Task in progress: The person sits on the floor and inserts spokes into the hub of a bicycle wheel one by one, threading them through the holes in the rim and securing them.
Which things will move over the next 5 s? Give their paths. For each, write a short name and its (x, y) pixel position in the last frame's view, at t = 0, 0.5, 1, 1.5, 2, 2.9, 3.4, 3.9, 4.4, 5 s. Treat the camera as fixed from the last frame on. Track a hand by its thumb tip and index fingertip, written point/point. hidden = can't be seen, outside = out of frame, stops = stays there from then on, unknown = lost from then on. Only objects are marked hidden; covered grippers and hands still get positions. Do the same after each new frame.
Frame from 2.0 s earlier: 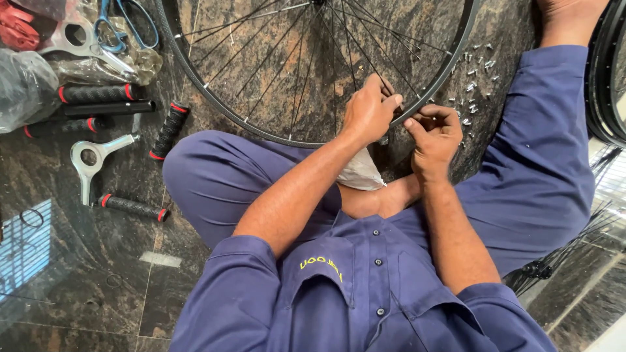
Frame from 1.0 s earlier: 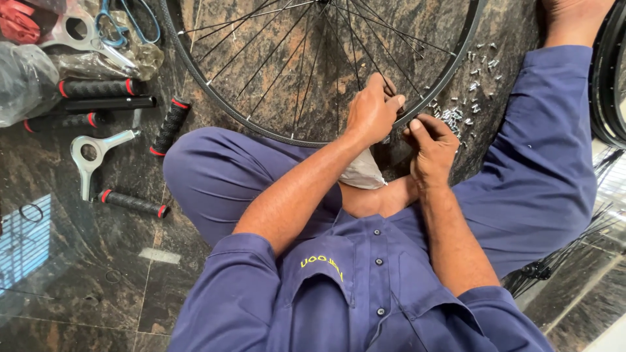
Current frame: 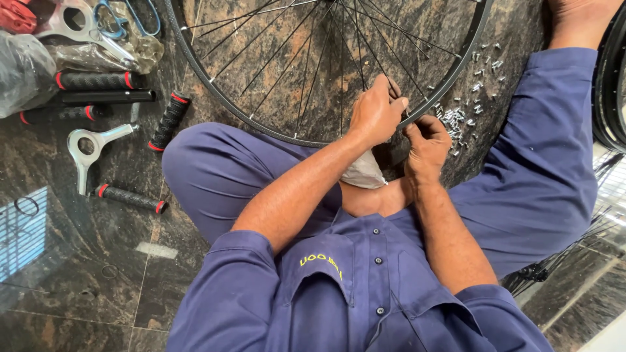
black spoked bicycle wheel: (329, 6) (335, 6) outside outside outside outside (334, 1) (322, 7) outside outside
left hand: (404, 100)/(393, 94) (398, 111)/(407, 100) (401, 115)/(411, 105) (394, 114)/(409, 102) (396, 114)/(408, 104) (393, 111)/(406, 104) (369, 81)/(352, 50) (377, 112)/(367, 108) (392, 106)/(384, 97) (392, 104)/(383, 97)
right hand: (406, 123)/(413, 118) (407, 124)/(412, 117) (398, 128)/(404, 121) (396, 128)/(402, 121) (397, 127)/(402, 121) (397, 130)/(401, 121) (395, 116)/(431, 93) (416, 96)/(437, 64) (422, 128)/(473, 98) (440, 131)/(449, 104)

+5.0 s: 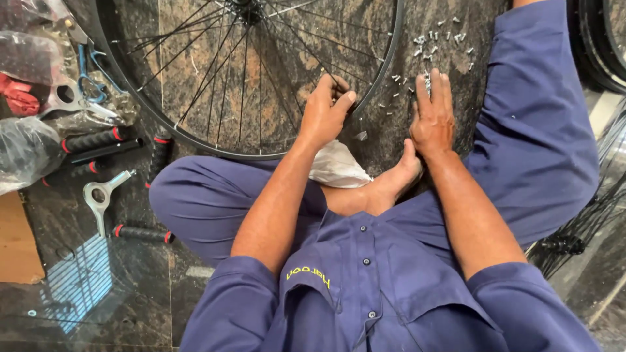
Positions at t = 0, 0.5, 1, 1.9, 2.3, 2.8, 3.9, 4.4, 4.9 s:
black spoked bicycle wheel: (246, 18) (250, 19) (249, 15) (260, 34) (264, 37) (266, 40) (257, 13) (257, 4) outside
handful of silver spoke nipples: (427, 86) (435, 100) (446, 106) (354, 123) (355, 125) (350, 131) (371, 121) hidden hidden
left hand: (352, 94)/(344, 89) (352, 95)/(345, 90) (354, 95)/(347, 89) (357, 89)/(349, 82) (354, 90)/(349, 84) (356, 91)/(350, 83) (367, 81)/(350, 68) (368, 85)/(365, 76) (375, 81)/(370, 81)
right hand: (419, 106)/(419, 76) (433, 93)/(434, 84) (445, 92)/(442, 84) (386, 99)/(387, 98) (385, 101)/(386, 97) (375, 106)/(379, 98) (375, 95)/(378, 86) (381, 93)/(383, 85) (379, 94)/(382, 82)

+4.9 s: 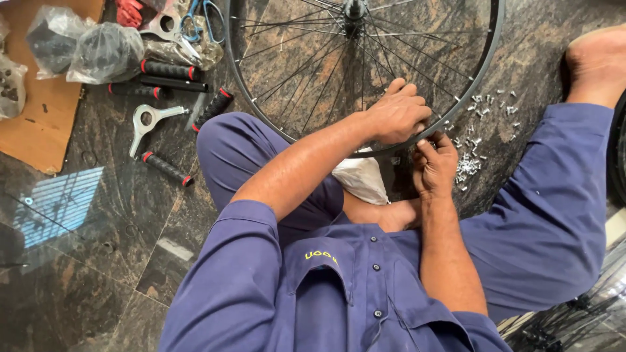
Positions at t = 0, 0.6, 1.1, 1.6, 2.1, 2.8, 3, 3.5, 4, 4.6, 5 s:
left hand: (422, 127)/(417, 125) (424, 124)/(419, 120) (424, 125)/(422, 121) (386, 81)/(385, 80) (322, 66)/(338, 59) (316, 39)/(328, 33) (311, 31)/(322, 26) (311, 26)/(314, 26) (381, 96)/(375, 108) (390, 91)/(380, 91) (379, 104)/(366, 91)
right hand: (420, 139)/(425, 131) (443, 129)/(429, 129) (437, 129)/(430, 133) (434, 127)/(436, 129) (428, 127)/(429, 128) (428, 126)/(429, 127) (427, 126)/(429, 127) (427, 126)/(429, 126) (426, 126)/(427, 126) (426, 124)/(427, 123) (423, 120)/(425, 119)

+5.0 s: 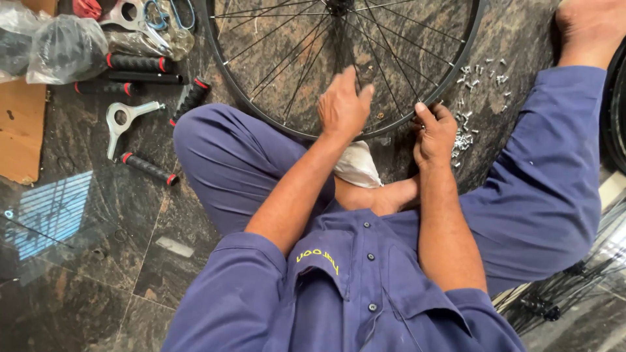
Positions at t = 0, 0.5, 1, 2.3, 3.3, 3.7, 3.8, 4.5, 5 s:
black spoked bicycle wheel: (339, 8) (343, 8) (331, 7) (328, 17) (332, 8) (332, 10) (331, 12) stops
left hand: (371, 90)/(356, 77) (401, 111)/(390, 105) (397, 104)/(388, 100) (394, 104)/(386, 100) (394, 112)/(394, 108) (393, 112)/(391, 110) stops
right hand: (419, 104)/(421, 102) (444, 100)/(442, 97) (421, 123)/(418, 124) (398, 126)/(401, 122) (398, 124)/(400, 122) (402, 126)/(401, 118) (405, 127)/(401, 118) (401, 123)/(398, 119) (402, 120)/(398, 120)

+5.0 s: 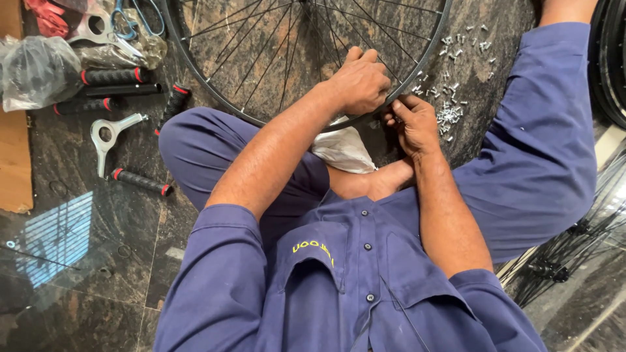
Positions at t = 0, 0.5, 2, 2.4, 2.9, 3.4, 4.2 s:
black spoked bicycle wheel: (305, 4) (306, 2) outside outside outside outside outside
left hand: (381, 95)/(377, 95) (357, 58)/(344, 47) (378, 73)/(368, 68) (375, 76)/(371, 64) (378, 85)/(388, 66) (383, 79)/(391, 64) (388, 84)/(398, 68)
right hand: (394, 103)/(390, 103) (396, 101)/(391, 102) (387, 96)/(391, 90) (390, 93)/(392, 86) (387, 94)/(389, 88) (386, 98)/(390, 87) (389, 101)/(392, 92)

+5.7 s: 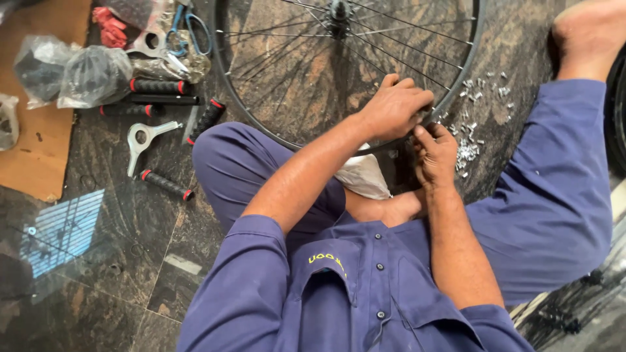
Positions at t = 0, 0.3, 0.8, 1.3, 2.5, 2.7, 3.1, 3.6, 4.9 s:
black spoked bicycle wheel: (341, 23) (361, 26) (365, 25) (365, 20) (355, 27) (350, 32) (348, 33) (334, 37) (332, 49)
handful of silver spoke nipples: hidden (449, 133) (452, 133) (452, 128) hidden hidden hidden (428, 163) hidden
left hand: (418, 114)/(427, 102) (350, 73)/(345, 49) (332, 57)/(334, 51) (335, 44)/(334, 46) (384, 87)/(368, 80) (388, 101)/(368, 81) (401, 122)/(393, 120) (407, 113)/(396, 110) (406, 114)/(396, 112)
right hand: (420, 127)/(422, 129) (450, 114)/(449, 116) (452, 110)/(452, 110) (452, 110)/(452, 110) (442, 110)/(443, 112) (437, 110)/(438, 109) (438, 110)/(436, 110) (430, 143)/(429, 138) (414, 136)/(420, 130)

